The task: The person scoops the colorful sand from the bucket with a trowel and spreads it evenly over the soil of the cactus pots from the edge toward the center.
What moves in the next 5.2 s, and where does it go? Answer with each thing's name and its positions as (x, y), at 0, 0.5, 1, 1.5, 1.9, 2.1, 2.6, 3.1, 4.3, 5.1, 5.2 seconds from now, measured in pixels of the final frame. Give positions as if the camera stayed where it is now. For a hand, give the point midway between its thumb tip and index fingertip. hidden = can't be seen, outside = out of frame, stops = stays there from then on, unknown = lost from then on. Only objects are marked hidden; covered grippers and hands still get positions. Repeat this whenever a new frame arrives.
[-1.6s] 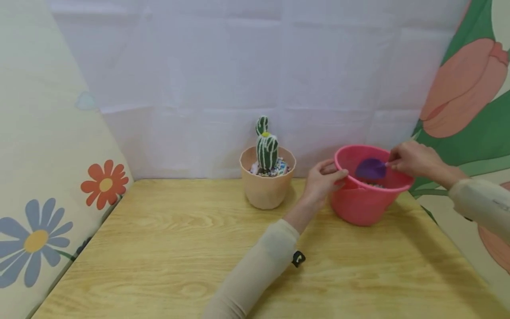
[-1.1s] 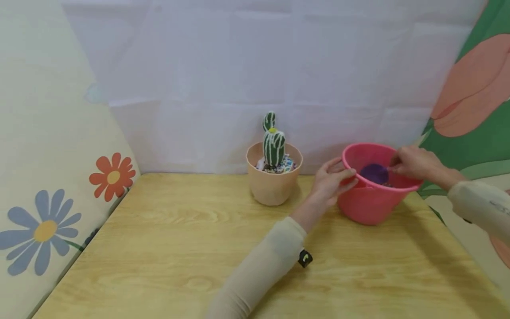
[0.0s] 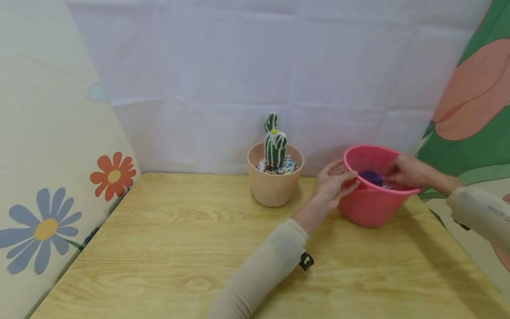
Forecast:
purple trowel with pink handle: (379, 179) (375, 179) (376, 180) (378, 182) (380, 182) (383, 183) (390, 182) (392, 179) (395, 173) (400, 171) (399, 170)
right hand: (364, 180) (361, 180) (363, 180) (365, 181) (368, 180) (371, 179) (380, 176) (383, 174) (387, 171) (394, 170) (393, 171)

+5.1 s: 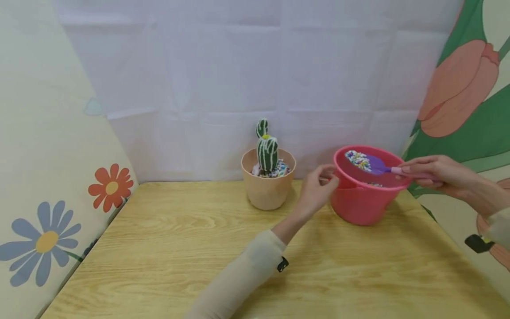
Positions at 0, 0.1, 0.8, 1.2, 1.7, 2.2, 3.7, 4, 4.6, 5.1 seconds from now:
purple trowel with pink handle: (386, 168) (385, 168) (368, 173) (356, 174) (341, 173) (322, 170) (274, 172) (272, 172) (269, 171) (268, 171)
left hand: (319, 172) (317, 172) (286, 175) (267, 175) (248, 173) (231, 165) stops
right hand: (381, 168) (380, 169) (363, 173) (352, 173) (337, 172) (318, 169) (265, 174) (262, 173) stops

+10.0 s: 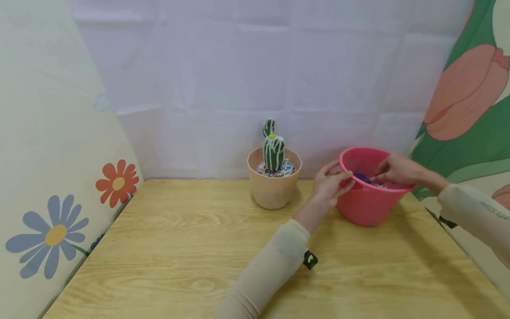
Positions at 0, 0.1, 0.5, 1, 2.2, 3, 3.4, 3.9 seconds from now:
purple trowel with pink handle: (368, 180) (368, 179) (372, 180) (380, 181) (384, 175) (386, 172) (384, 170) hidden
right hand: (354, 179) (354, 179) (357, 179) (368, 176) (375, 173) stops

